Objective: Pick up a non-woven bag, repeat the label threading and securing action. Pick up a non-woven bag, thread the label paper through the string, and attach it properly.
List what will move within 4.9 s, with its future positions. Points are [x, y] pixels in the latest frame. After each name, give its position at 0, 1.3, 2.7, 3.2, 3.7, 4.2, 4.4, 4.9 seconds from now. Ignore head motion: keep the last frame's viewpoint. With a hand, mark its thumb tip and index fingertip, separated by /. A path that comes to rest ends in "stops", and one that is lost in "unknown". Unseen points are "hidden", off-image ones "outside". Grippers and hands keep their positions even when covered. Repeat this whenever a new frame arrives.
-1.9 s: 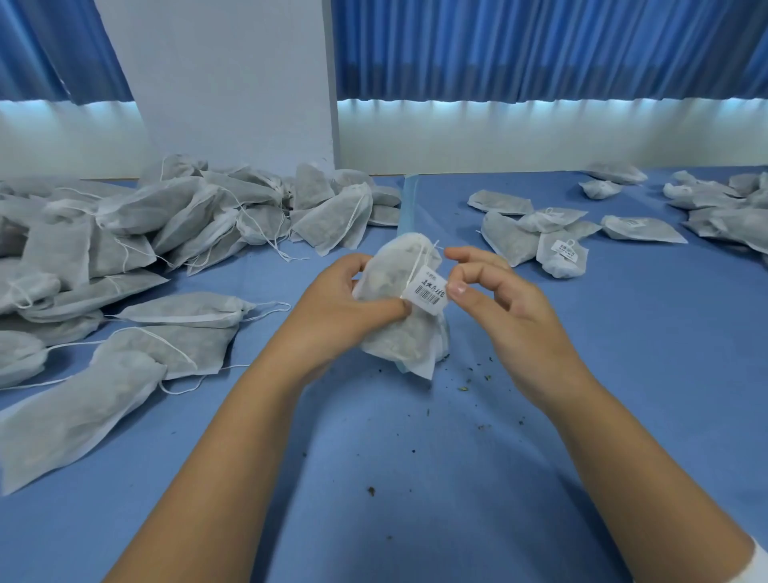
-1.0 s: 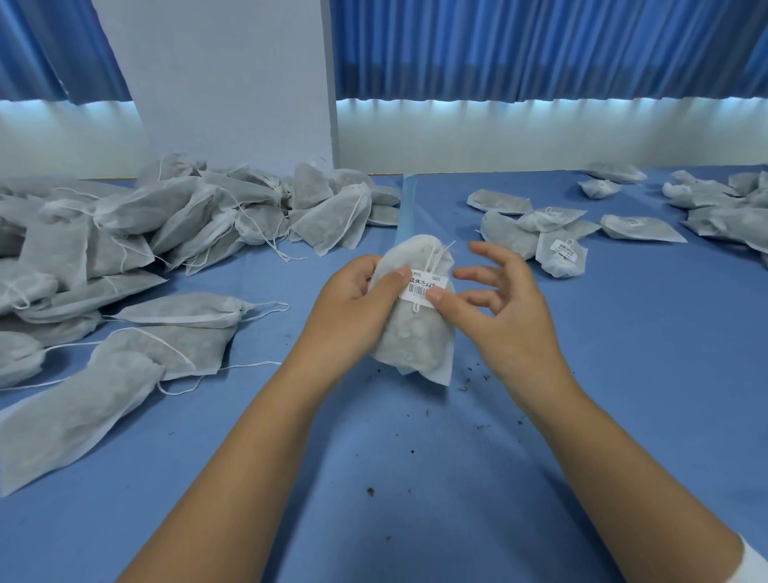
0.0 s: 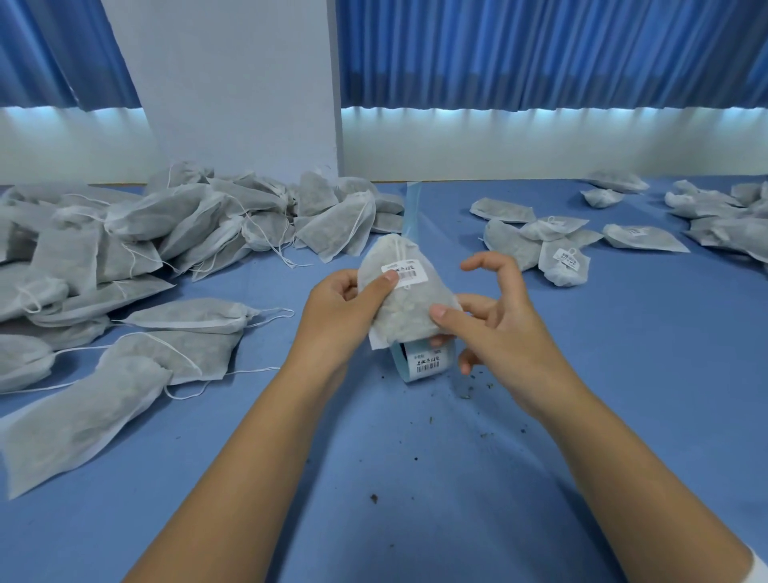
white non-woven drawstring bag: [406, 297] [567, 218] stops
white non-woven drawstring bag: [191, 315] [213, 288] [381, 306] [383, 325] [369, 341] [349, 369] [361, 397] [368, 387]
left hand: [392, 272]/[390, 279] [261, 327]/[267, 312] [383, 296]/[397, 285] [408, 323]/[408, 323] [398, 309]/[403, 327] [388, 297]/[395, 327] [428, 325]/[438, 342] [423, 331]/[431, 350]
right hand: [429, 307]/[456, 274] [453, 305]/[441, 280] [438, 301]/[442, 322] [478, 272]/[474, 281] [485, 289]/[484, 279] [432, 310]/[424, 315] [444, 293]/[446, 301] [443, 304]/[438, 307]

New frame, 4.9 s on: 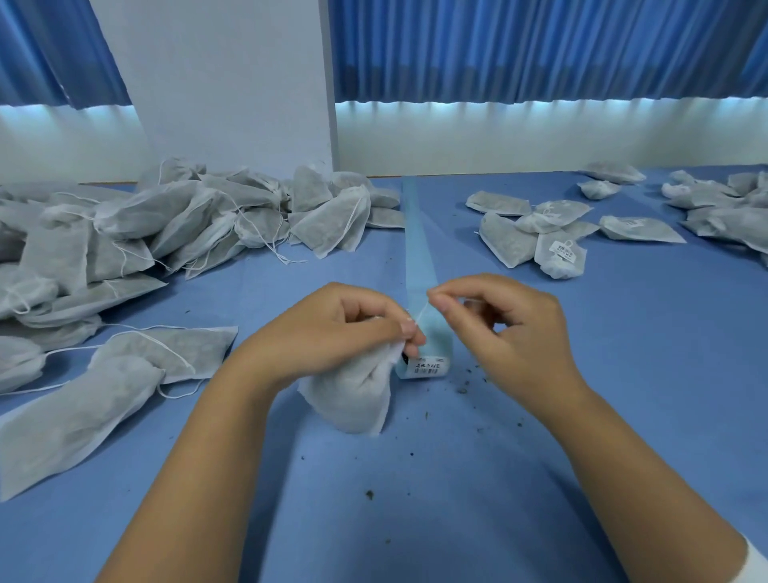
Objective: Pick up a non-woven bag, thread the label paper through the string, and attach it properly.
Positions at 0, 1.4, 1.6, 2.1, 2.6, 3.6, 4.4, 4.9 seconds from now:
white non-woven drawstring bag: [353, 385] [382, 384] [377, 387] [378, 387] [378, 388] [380, 383] [385, 388] [383, 390]
left hand: [417, 326]/[425, 345] [422, 303]/[432, 327] [419, 309]/[429, 323] [420, 305]/[422, 318] [419, 309]/[419, 323] [418, 300]/[427, 313] [428, 309]/[437, 316] [426, 312]/[427, 322]
right hand: [437, 298]/[432, 301] [426, 319]/[439, 310] [433, 317]/[444, 315] [426, 315]/[454, 301] [433, 322]/[442, 319] [426, 309]/[417, 300] [435, 298]/[434, 295] [443, 289]/[444, 288]

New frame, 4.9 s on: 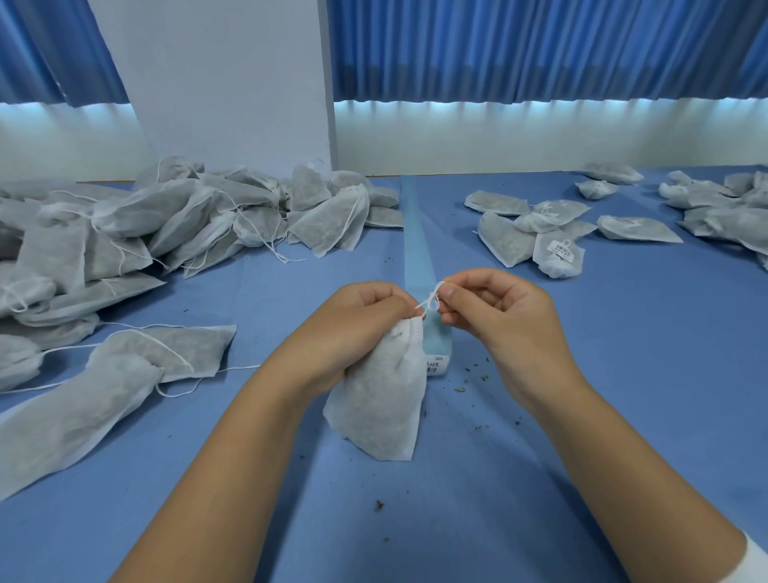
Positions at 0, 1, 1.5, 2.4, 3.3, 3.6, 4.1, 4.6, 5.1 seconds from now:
white non-woven drawstring bag: [382, 388] [373, 383] [384, 326] [389, 296] [372, 272] [393, 286] stops
white barcode label: [436, 363] [436, 363] hidden hidden [416, 345] [413, 335] [412, 325] stops
light blue label roll: [436, 344] [436, 344] [436, 344] [436, 344] [415, 339] stops
left hand: [425, 311]/[426, 321] [400, 295]/[435, 291] [371, 253]/[363, 252] [409, 285]/[407, 277] [342, 249]/[370, 261] [363, 257]/[389, 282] stops
right hand: [442, 287]/[442, 287] [485, 260]/[479, 264] [409, 316]/[402, 317] [402, 329]/[395, 327] [412, 322]/[421, 288] [420, 314]/[428, 281] [421, 329]/[419, 301] [431, 321]/[423, 305] [429, 320]/[423, 312]

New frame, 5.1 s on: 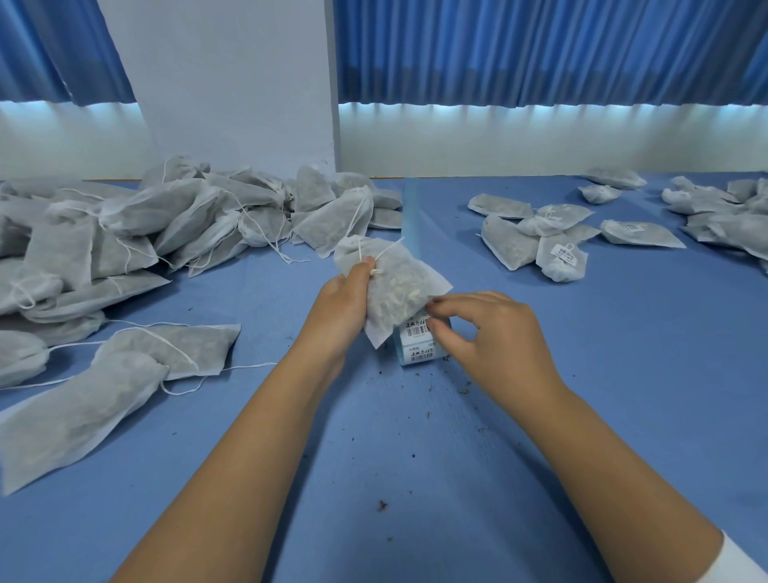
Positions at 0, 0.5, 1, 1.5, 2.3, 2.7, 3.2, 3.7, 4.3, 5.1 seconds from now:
white non-woven drawstring bag: [395, 286] [390, 282] [388, 284] [386, 274] [414, 288] [428, 301] [432, 299] [429, 306] [420, 294] [469, 205]
white barcode label: [418, 327] [416, 333] [436, 308] [476, 239] [461, 258] [432, 291] [438, 286] [426, 292] [425, 278] [538, 153]
left hand: [365, 256]/[388, 281] [362, 257]/[385, 279] [358, 258]/[382, 282] [365, 240]/[379, 247] [419, 299]/[402, 274] [433, 320]/[422, 281] [422, 275]/[427, 277] [416, 261]/[425, 282] [406, 258]/[400, 279] [341, 259]/[352, 285]
right hand: [433, 322]/[428, 313] [434, 320]/[432, 321] [455, 298]/[452, 310] [470, 274]/[489, 249] [484, 261]/[478, 264] [450, 283]/[439, 294] [438, 291]/[456, 275] [442, 285]/[450, 263] [441, 291]/[459, 255] [522, 257]/[536, 225]

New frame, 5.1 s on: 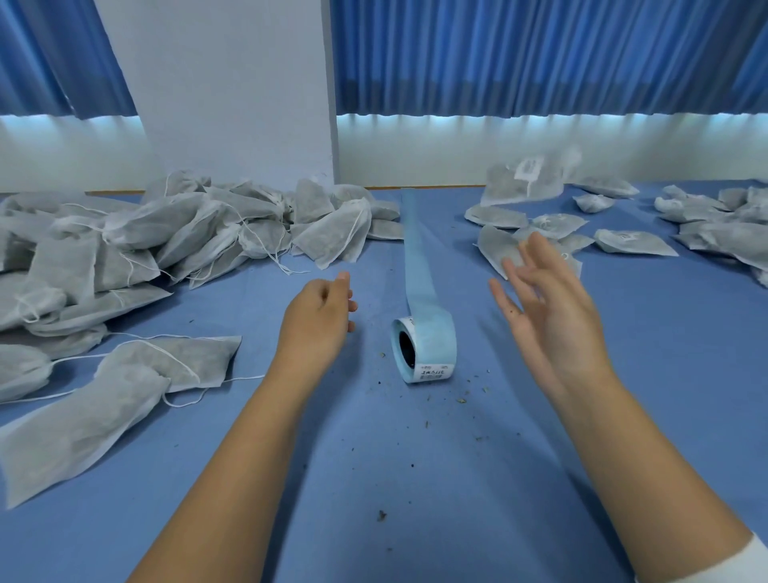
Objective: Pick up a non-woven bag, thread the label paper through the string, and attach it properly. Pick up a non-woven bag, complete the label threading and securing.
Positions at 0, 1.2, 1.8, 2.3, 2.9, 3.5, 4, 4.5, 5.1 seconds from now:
white non-woven drawstring bag: [175, 362] [283, 270] [378, 289] [404, 321] [374, 336] [364, 389] [382, 400] stops
left hand: [340, 271]/[351, 297] [274, 273]/[287, 244] [325, 268]/[332, 239] [441, 333]/[432, 284] [414, 329]/[413, 344] [405, 310]/[427, 303] [435, 320]/[445, 350] [418, 304]/[435, 328] [420, 311]/[433, 335]
right hand: [517, 268]/[529, 237] [433, 321]/[421, 299] [425, 317]/[418, 292] [429, 316]/[402, 304] [442, 302]/[443, 303] [426, 325]/[413, 327] [434, 321]/[423, 294] [424, 324]/[434, 306] [424, 325]/[434, 300]

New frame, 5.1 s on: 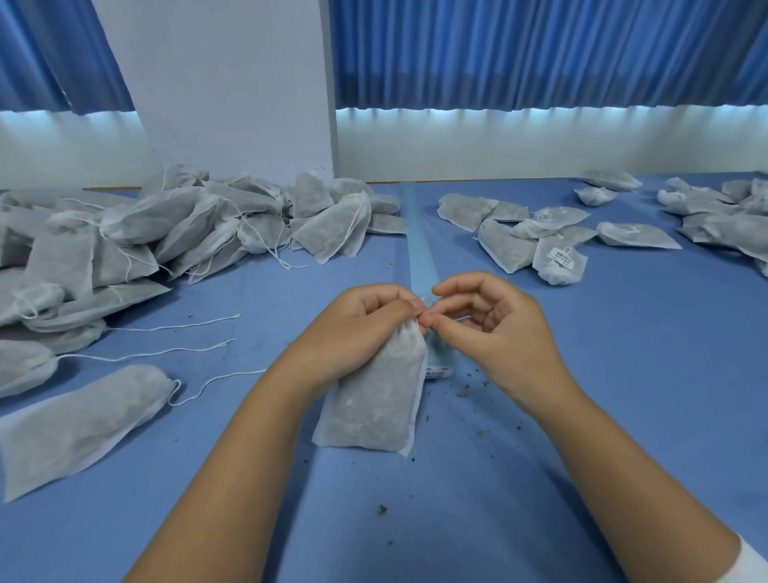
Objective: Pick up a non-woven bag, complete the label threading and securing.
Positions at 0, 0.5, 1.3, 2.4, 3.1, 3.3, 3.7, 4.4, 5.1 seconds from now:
white non-woven drawstring bag: [378, 389] [378, 388] [377, 388] [382, 384] [381, 387] [383, 388] [390, 389] [396, 384] [395, 394]
left hand: [420, 304]/[433, 328] [428, 307]/[432, 319] [420, 301]/[426, 317] [421, 293]/[426, 309] [425, 302]/[423, 320] [426, 300]/[430, 319] [428, 299]/[438, 315] [422, 286]/[428, 299] [417, 319]/[451, 321]
right hand: [425, 319]/[434, 294] [440, 317]/[444, 299] [430, 314]/[438, 301] [425, 311]/[447, 290] [433, 316]/[442, 304] [432, 315]/[447, 301] [429, 311]/[443, 309] [434, 301]/[434, 297] [445, 297]/[444, 295]

